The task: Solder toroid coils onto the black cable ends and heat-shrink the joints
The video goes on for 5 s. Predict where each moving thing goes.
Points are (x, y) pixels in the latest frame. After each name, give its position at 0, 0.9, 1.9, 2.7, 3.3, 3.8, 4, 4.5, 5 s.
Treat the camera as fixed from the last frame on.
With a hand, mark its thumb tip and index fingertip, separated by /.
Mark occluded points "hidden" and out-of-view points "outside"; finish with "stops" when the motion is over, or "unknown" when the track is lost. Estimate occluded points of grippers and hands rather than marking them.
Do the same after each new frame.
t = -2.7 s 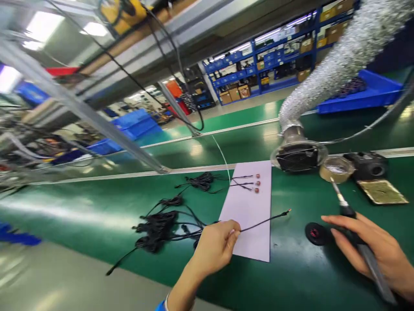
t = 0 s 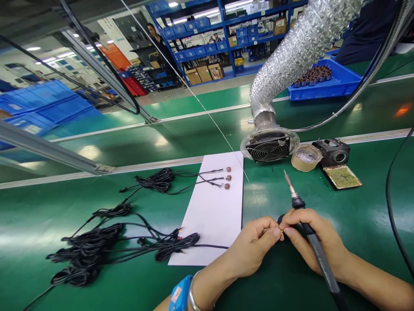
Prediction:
soldering iron: (312, 238) (312, 247) (321, 237) (353, 246) (349, 248) (353, 251) (350, 251) (351, 250) (348, 248)
bundled black cable: (177, 245) (178, 245) (179, 245) (184, 245) (186, 244) (187, 244) stops
left hand: (284, 228)/(279, 242) (281, 228)/(274, 245) (278, 223)/(274, 232) (277, 222)/(277, 230) (277, 222)/(277, 231) (279, 221)/(277, 231) (278, 221)/(277, 230) (279, 221)/(277, 231) (282, 222)/(279, 233)
right hand: (289, 228)/(285, 223) (291, 230)/(276, 230) (302, 223)/(284, 216) (326, 238)/(314, 231) (321, 240)/(311, 234) (325, 245)/(315, 235) (322, 245)/(311, 235) (324, 244)/(313, 234) (313, 227)/(304, 211)

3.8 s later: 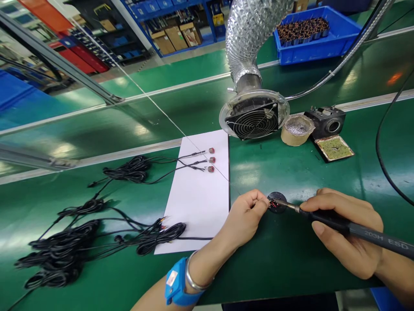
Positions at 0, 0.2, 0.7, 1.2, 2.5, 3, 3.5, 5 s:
soldering iron: (346, 226) (343, 226) (344, 226) (341, 224) (355, 232) (352, 234) (356, 241) (303, 220)
left hand: (268, 200)/(266, 210) (267, 200)/(266, 209) (268, 200)/(266, 210) (271, 201)/(268, 212) (273, 205)/(270, 216) stops
right hand: (316, 221)/(305, 213) (312, 222)/(301, 214) (314, 220)/(303, 212) (303, 204)/(294, 189) (327, 230)/(312, 220) (324, 231)/(303, 220) (328, 234)/(309, 225) (282, 204)/(271, 202)

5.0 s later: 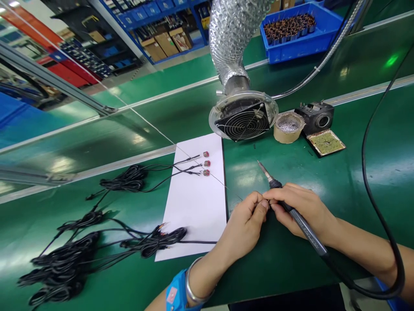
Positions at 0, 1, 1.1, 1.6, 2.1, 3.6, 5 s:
soldering iron: (296, 216) (349, 212) (349, 215) (342, 213) (343, 220) (292, 206) (304, 208)
bundled black cable: (164, 240) (167, 240) (168, 240) (171, 238) (172, 237) (163, 241) (159, 242)
red toroid coil: (271, 200) (271, 200) (271, 200) (271, 200) (271, 200) (271, 202) (283, 217)
left hand: (266, 199)/(264, 216) (272, 196)/(268, 205) (272, 196)/(268, 206) (273, 196)/(268, 206) (273, 196)/(268, 207) (266, 217)/(267, 204) (271, 220)/(276, 220)
right hand: (276, 202)/(264, 201) (316, 203)/(304, 181) (319, 209)/(305, 192) (315, 209)/(304, 205) (320, 216)/(303, 208) (277, 204)/(269, 201) (286, 217)/(270, 201)

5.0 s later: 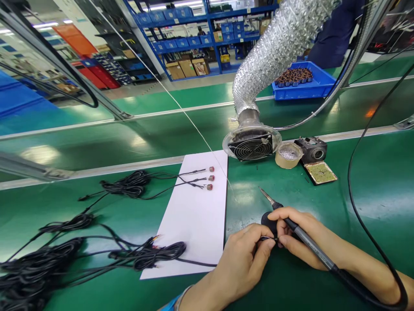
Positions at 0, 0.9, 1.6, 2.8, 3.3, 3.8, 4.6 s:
soldering iron: (300, 232) (303, 230) (304, 230) (311, 236) hidden hidden (214, 193)
bundled black cable: (160, 253) (160, 254) (158, 254) (155, 256) (129, 261) (60, 249) (119, 182)
left hand: (269, 241)/(274, 242) (271, 240)/(273, 242) (269, 243)/(273, 244) (271, 242)/(275, 245) (194, 253)/(198, 244) (56, 253)/(84, 232) (116, 182)/(127, 173)
right hand: (283, 240)/(269, 222) (280, 243)/(273, 222) (286, 247)/(272, 219) (292, 238)/(285, 236) unknown

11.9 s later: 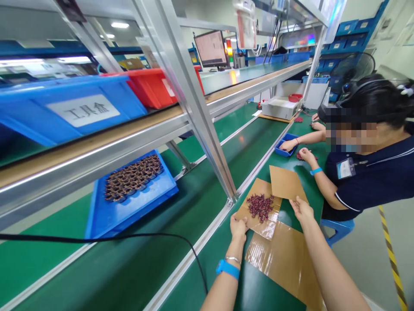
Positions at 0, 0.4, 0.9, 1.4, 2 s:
cardboard sheet with pile of coils: (260, 208) (256, 225) (254, 234) (257, 261) (265, 310)
taped empty cardboard sheet: (287, 184) (278, 173) stops
taped empty cardboard sheet: (285, 262) (285, 262) (292, 279) (288, 235) (251, 257)
left hand: (242, 211)/(242, 211) (241, 238)/(233, 233) (237, 247)/(228, 242) unknown

